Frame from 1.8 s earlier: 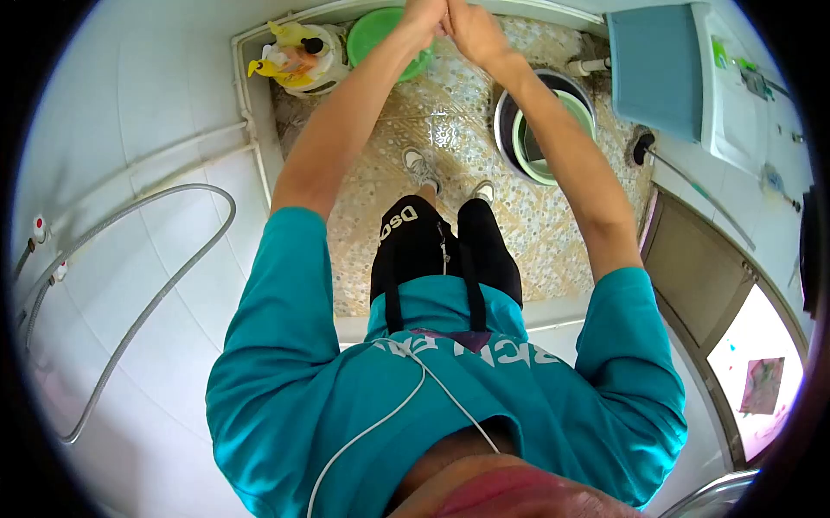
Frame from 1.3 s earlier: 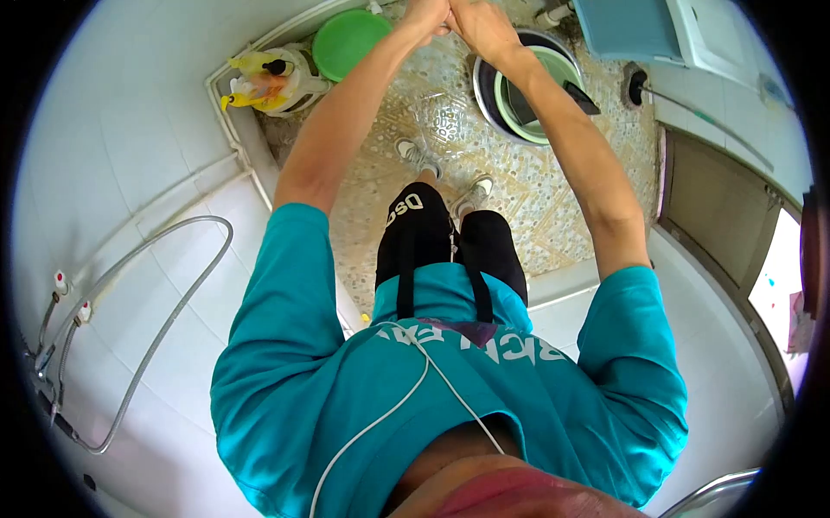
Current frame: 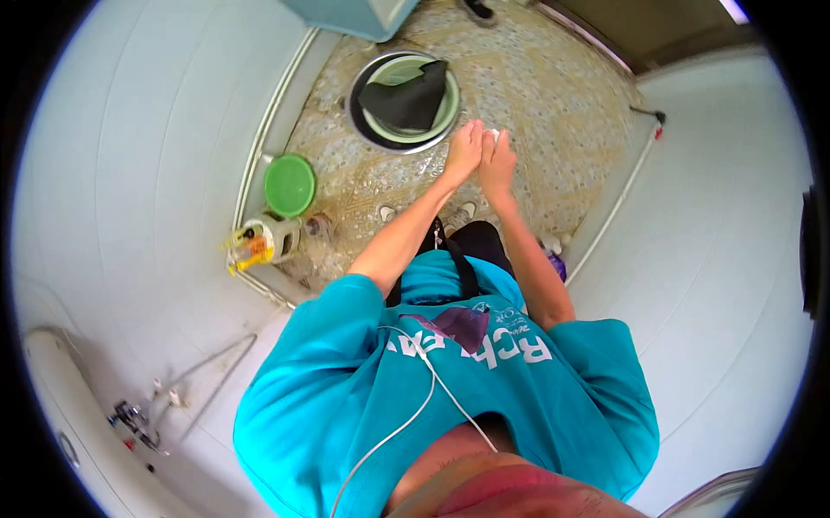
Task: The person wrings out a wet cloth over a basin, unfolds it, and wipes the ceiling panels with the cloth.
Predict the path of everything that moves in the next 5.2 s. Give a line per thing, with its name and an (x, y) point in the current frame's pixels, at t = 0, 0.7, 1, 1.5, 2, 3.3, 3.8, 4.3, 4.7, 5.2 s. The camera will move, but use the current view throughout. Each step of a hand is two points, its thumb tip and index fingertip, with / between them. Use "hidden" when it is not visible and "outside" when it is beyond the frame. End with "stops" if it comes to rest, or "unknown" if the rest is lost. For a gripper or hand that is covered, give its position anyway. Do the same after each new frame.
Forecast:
grey-white cleaning cloth: (492, 133) (581, 110) (600, 77) (651, 46) (676, 31) outside hidden hidden hidden hidden
left hand: (480, 122)/(482, 132) (558, 91)/(558, 81) (586, 81)/(594, 68) (642, 25)/(643, 25) (663, 23)/(661, 20) outside unknown
right hand: (486, 134)/(493, 139) (601, 118)/(601, 122) (608, 77)/(610, 80) (665, 56)/(667, 65) (691, 38)/(697, 37) outside unknown

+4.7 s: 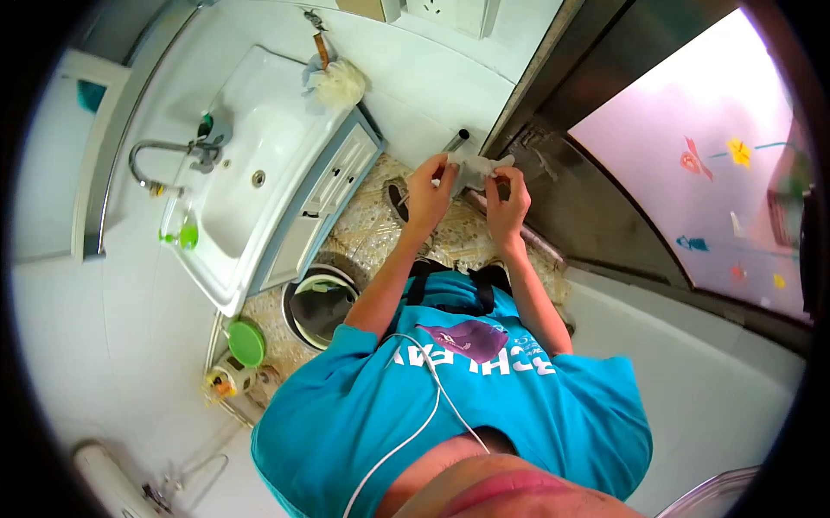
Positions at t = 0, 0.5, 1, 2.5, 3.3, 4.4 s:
grey-white cleaning cloth: (472, 170) (465, 186) (550, 323) (687, 373) (729, 359) (766, 375)
left hand: (453, 164)/(454, 158) (446, 180)/(450, 176) (542, 309)/(545, 303) (686, 369)/(690, 364) (713, 369)/(723, 372) (749, 378)/(761, 376)
right hand: (491, 177)/(499, 174) (477, 200)/(485, 198) (550, 337)/(556, 341) (682, 380)/(686, 383) (721, 358)/(728, 357) (757, 383)/(755, 381)

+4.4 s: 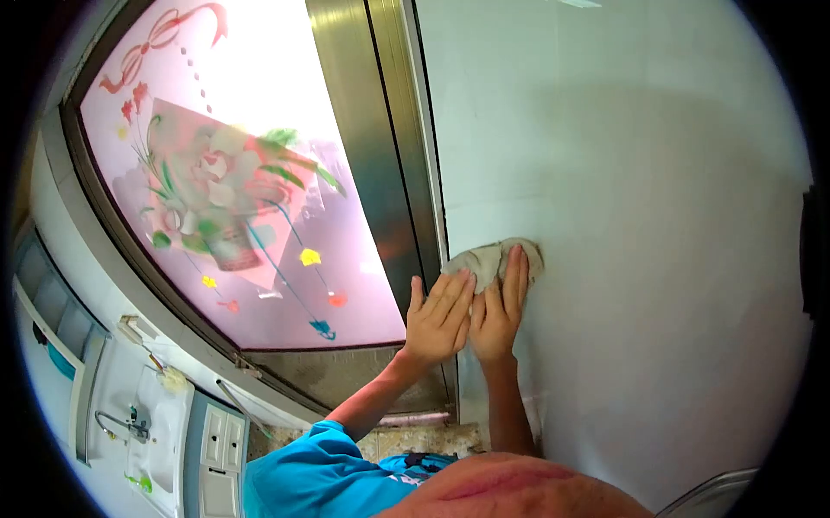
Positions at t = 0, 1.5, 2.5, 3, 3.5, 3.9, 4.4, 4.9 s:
grey-white cleaning cloth: (489, 262) (483, 341) (481, 344) (488, 349) (478, 362) (459, 395) (431, 445) (402, 457)
left hand: (465, 309)/(468, 279) (460, 369)/(469, 350) (456, 366)/(468, 349) (463, 367)/(476, 351) (457, 387)/(471, 369) (449, 406)/(459, 385) (432, 439)/(437, 435) (392, 458)/(394, 447)
right hand: (489, 286)/(491, 291) (465, 351)/(479, 334) (469, 360)/(475, 351) (476, 364)/(484, 352) (467, 385)/(477, 369) (461, 406)/(473, 402) (431, 454)/(444, 450) (408, 469)/(413, 466)

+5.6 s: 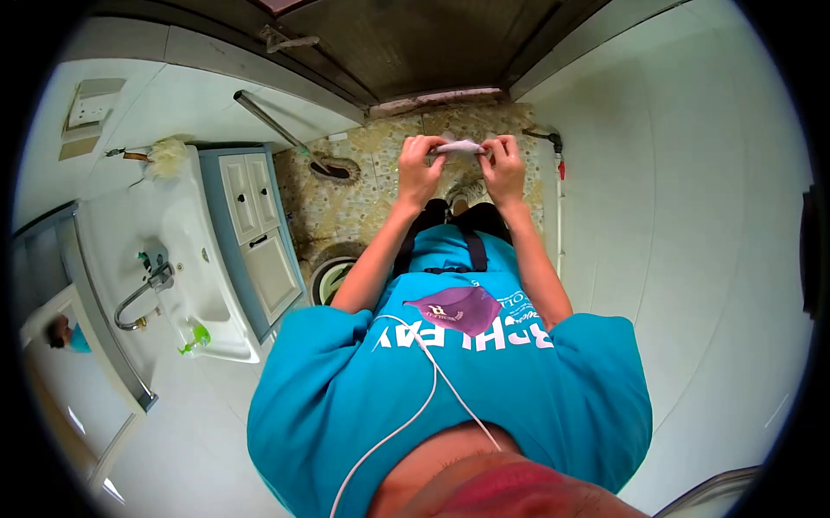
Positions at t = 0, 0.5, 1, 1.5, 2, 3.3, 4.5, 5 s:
grey-white cleaning cloth: (459, 148) (398, 191) (392, 193) (469, 176) (600, 199) hidden hidden hidden
left hand: (445, 155)/(442, 145) (380, 201)/(377, 193) (383, 203)/(373, 194) (456, 185)/(460, 174) (571, 184)/(597, 187) unknown
right hand: (482, 154)/(486, 146) (429, 192)/(429, 184) (411, 192)/(418, 186) (470, 197)/(473, 193) (601, 206)/(607, 203) unknown

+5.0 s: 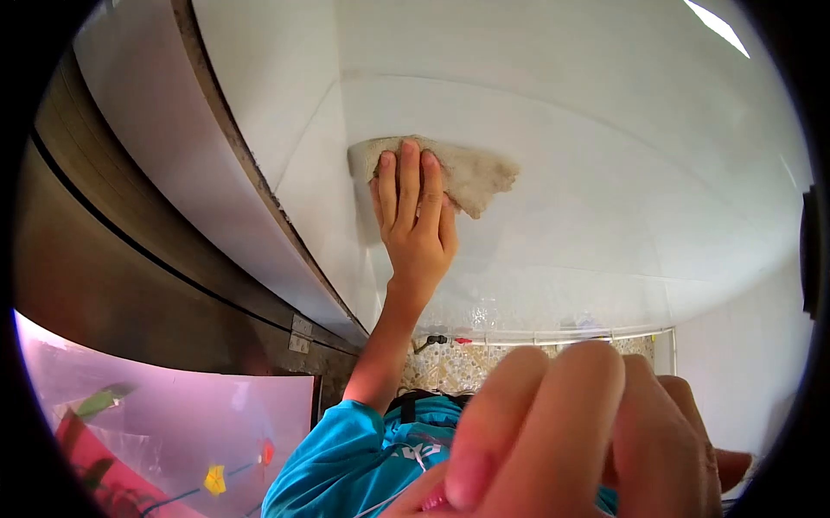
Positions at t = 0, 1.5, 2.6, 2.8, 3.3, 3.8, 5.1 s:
grey-white cleaning cloth: (447, 171) (448, 176) (507, 171) (488, 202) (481, 197) (496, 176) (538, 195)
left hand: (438, 197)/(431, 156) (447, 201)/(443, 176) (499, 204)/(495, 176) (478, 230)/(480, 206) (472, 222)/(472, 202) (488, 211)/(488, 187) (535, 219)/(532, 197)
right hand: (637, 498)/outside (469, 206)/(459, 186) (518, 205)/(514, 178) (494, 227)/(494, 210) (487, 223)/(484, 206) (503, 206)/(500, 181) (542, 217)/(543, 198)

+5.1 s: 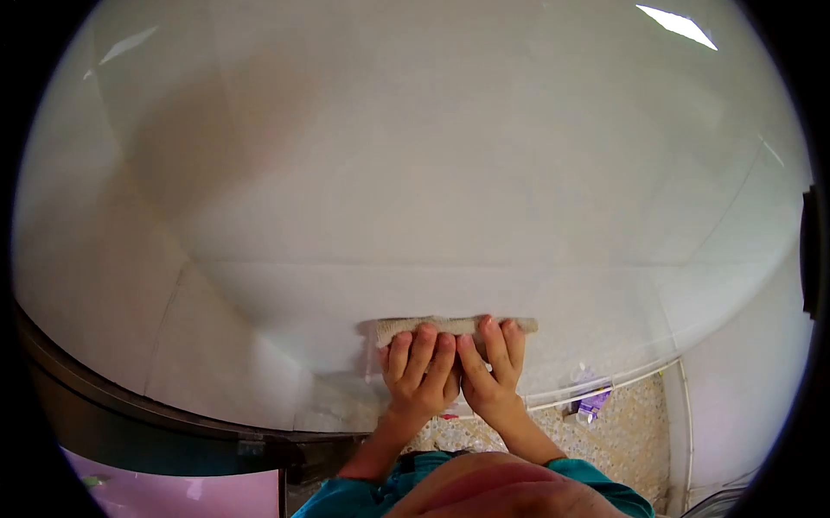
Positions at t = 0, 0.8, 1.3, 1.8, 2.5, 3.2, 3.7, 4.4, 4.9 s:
grey-white cleaning cloth: (455, 328) (491, 318) (438, 336) (392, 355) (547, 331) (580, 310) (567, 321) (553, 344) (548, 343)
left hand: (455, 353)/(448, 331) (485, 347)/(489, 322) (431, 363)/(432, 342) (389, 373)/(385, 362) (536, 357)/(543, 336) (566, 346)/(574, 320) (555, 350)/(562, 328) (536, 363)/(542, 347) (531, 364)/(539, 347)
right hand: (461, 350)/(456, 335) (491, 339)/(493, 322) (444, 360)/(435, 344) (406, 376)/(388, 363) (546, 352)/(555, 337) (585, 334)/(589, 318) (568, 356)/(571, 336) (553, 363)/(555, 352) (542, 364)/(548, 351)

